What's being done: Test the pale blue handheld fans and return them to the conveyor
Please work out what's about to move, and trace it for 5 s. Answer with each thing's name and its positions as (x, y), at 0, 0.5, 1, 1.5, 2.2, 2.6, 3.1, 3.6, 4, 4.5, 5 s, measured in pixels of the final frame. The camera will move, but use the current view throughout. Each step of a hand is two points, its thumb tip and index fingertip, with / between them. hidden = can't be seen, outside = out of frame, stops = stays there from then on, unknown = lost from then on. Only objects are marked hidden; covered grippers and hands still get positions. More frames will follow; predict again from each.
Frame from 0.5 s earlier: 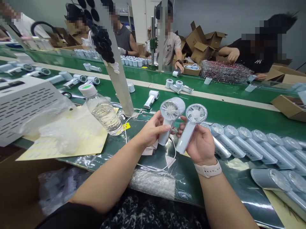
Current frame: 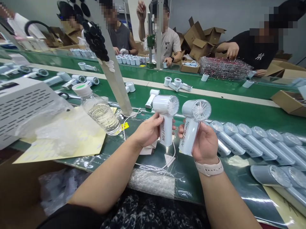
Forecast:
pale blue handheld fan: (166, 118) (171, 118) (166, 129) (144, 114) (154, 123) (267, 134) outside outside hidden hidden hidden
pale blue handheld fan: (193, 123) (192, 121) (192, 131) (246, 186) (175, 123) (302, 140) outside hidden hidden hidden hidden
pale blue handheld fan: (152, 98) (152, 98) (152, 98) (152, 98) (152, 98) (152, 98) (152, 98) (152, 98) (160, 90) (134, 87) (139, 114)
pale blue handheld fan: (129, 88) (129, 88) (129, 88) (129, 88) (129, 88) (129, 88) (129, 88) (129, 88) (129, 88) (111, 83) (44, 110)
left hand: (166, 117)/(169, 115) (169, 126)/(170, 116) (172, 136)/(172, 120) (149, 117)/(159, 112) (170, 129)/(164, 103) (178, 124)/(171, 107) (177, 121)/(169, 110) (178, 132)/(175, 125) (170, 127)/(169, 121) (151, 121)/(151, 112) (155, 112)/(156, 116)
right hand: (200, 121)/(192, 120) (196, 119)/(193, 113) (179, 138)/(190, 116) (216, 146)/(215, 141) (155, 142)/(178, 109) (272, 149)/outside outside outside (163, 107)/(166, 104) (139, 103)/(143, 100) (156, 125)/(159, 130)

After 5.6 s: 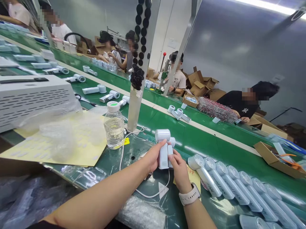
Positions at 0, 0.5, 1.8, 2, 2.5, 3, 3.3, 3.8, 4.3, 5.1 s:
pale blue handheld fan: (171, 149) (170, 141) (166, 139) (167, 140) (174, 146) (168, 163) (168, 152) stops
pale blue handheld fan: (163, 146) (163, 141) (162, 139) (163, 139) (168, 145) (162, 141) (164, 140) (161, 143) (177, 153) (182, 167)
white charging cable: (149, 197) (149, 196) (146, 212) (146, 212) (147, 218) (145, 219) (145, 216) (151, 218) (152, 208) (152, 208)
left hand: (165, 140)/(171, 144) (167, 137)/(167, 141) (153, 129)/(162, 141) (154, 128)/(162, 141) (162, 132)/(171, 147) (152, 125)/(165, 138) (149, 125)/(164, 140) (147, 130)/(164, 144) (173, 154)/(177, 148) (99, 161)/(100, 165)
right hand: (168, 155)/(165, 161) (169, 158)/(170, 161) (160, 162)/(158, 171) (161, 162)/(158, 172) (175, 155)/(174, 151) (171, 159)/(169, 158) (168, 160)/(166, 171) (165, 168)/(162, 181) (172, 163)/(169, 154) (174, 164)/(169, 163)

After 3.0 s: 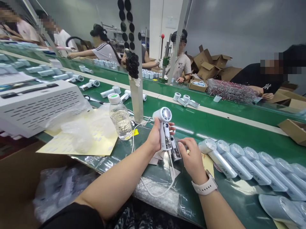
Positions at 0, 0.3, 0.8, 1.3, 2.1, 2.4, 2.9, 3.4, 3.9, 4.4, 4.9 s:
pale blue handheld fan: (175, 148) (173, 138) stops
pale blue handheld fan: (164, 126) (163, 125) (165, 128) (183, 135) (184, 142) (183, 142) (177, 145) (170, 151) (176, 145) stops
white charging cable: (157, 196) (158, 194) (163, 195) (163, 187) stops
clear plastic bag: hidden hidden hidden hidden hidden hidden hidden (81, 137) (81, 137) (70, 140) (144, 172)
left hand: (155, 113)/(170, 124) (152, 114)/(169, 126) (151, 119)/(169, 130) (177, 138)/(183, 133) (112, 151)/(114, 154) (111, 150)/(110, 155) (158, 157)/(157, 161) unknown
right hand: (178, 144)/(177, 144) (174, 145)/(174, 155) (171, 152)/(171, 164) (179, 147)/(176, 140) (180, 148)/(176, 148) (179, 147)/(174, 147) (177, 148)/(170, 146) (173, 156)/(165, 154) (174, 156)/(170, 150) (172, 156)/(170, 150) (171, 156)/(170, 149)

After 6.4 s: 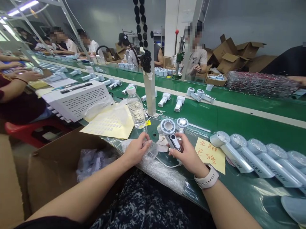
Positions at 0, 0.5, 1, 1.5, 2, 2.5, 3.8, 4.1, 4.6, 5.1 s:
pale blue handheld fan: (182, 127) (182, 127) (182, 127) (182, 127) (182, 127) (182, 127) (167, 111) (167, 113) (166, 110) (165, 106)
pale blue handheld fan: (170, 133) (155, 144) (155, 152) (163, 143) (152, 153) (87, 166) hidden hidden hidden hidden
pale blue handheld fan: (179, 103) (179, 103) (179, 103) (179, 103) (179, 103) (179, 103) (188, 107) (184, 112) (188, 110) (174, 108)
clear plastic bag: (142, 151) (140, 153) (138, 147) (153, 133) (153, 156) (87, 166) hidden hidden hidden hidden
left hand: (150, 142)/(148, 143) (152, 140)/(149, 141) (153, 141)/(159, 137) (164, 137)/(169, 130) (147, 131)/(145, 118) (92, 120)/(86, 117) (176, 109)/(170, 111) (172, 109)/(168, 112) (166, 103)/(172, 111) (161, 100)/(171, 109)
right hand: (169, 150)/(172, 136) (165, 152)/(161, 143) (160, 160)/(155, 150) (167, 153)/(164, 150) (182, 165)/(171, 154) (175, 151)/(168, 147) (178, 118)/(182, 117) (183, 122)/(182, 126) (193, 126)/(188, 121) (185, 138)/(181, 138)

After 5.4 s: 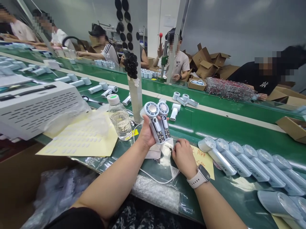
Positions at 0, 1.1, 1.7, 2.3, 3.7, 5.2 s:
pale blue handheld fan: (153, 120) (152, 122) (157, 123) (155, 124) (157, 124) (172, 123)
pale blue handheld fan: (164, 118) (164, 120) (168, 120) (165, 122) (163, 122) (190, 132)
pale blue handheld fan: (151, 104) (151, 104) (151, 104) (151, 104) (146, 125) (144, 136)
white charging cable: (162, 183) (155, 186) (155, 187) (160, 186) (167, 180) (167, 180)
left hand: (145, 112)/(159, 120) (142, 112)/(159, 125) (146, 118)/(163, 128) (144, 114)/(159, 124) (152, 119)/(165, 119) (176, 135)/(174, 126)
right hand: (171, 150)/(172, 151) (168, 144)/(166, 153) (171, 141)/(169, 153) (176, 141)/(173, 151) (157, 144)/(157, 134) (185, 142)/(184, 135)

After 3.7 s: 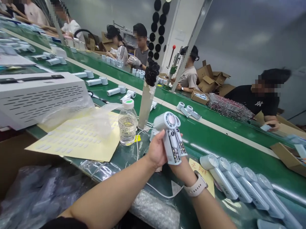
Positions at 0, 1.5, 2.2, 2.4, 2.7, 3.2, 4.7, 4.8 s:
pale blue handheld fan: (169, 135) (182, 136) (181, 137) (182, 136) (182, 138) (179, 141) (190, 147) (191, 147)
pale blue handheld fan: (178, 135) (199, 149) (198, 151) (200, 150) (200, 150) (202, 151) (207, 156) (208, 156)
pale blue handheld fan: (155, 134) (152, 145) stops
left hand: (165, 129)/(177, 130) (187, 149)/(183, 138) (188, 147)/(182, 139) (189, 146)/(181, 139) (188, 147)/(182, 139) (185, 143)/(179, 138) (192, 151)/(189, 141) (193, 151)/(189, 142)
right hand: (163, 155)/(163, 144) (195, 158)/(192, 150) (195, 155)/(191, 152) (197, 154)/(193, 152) (197, 155)/(194, 152) (207, 150)/(195, 151) (215, 154)/(208, 148) (213, 154)/(208, 148)

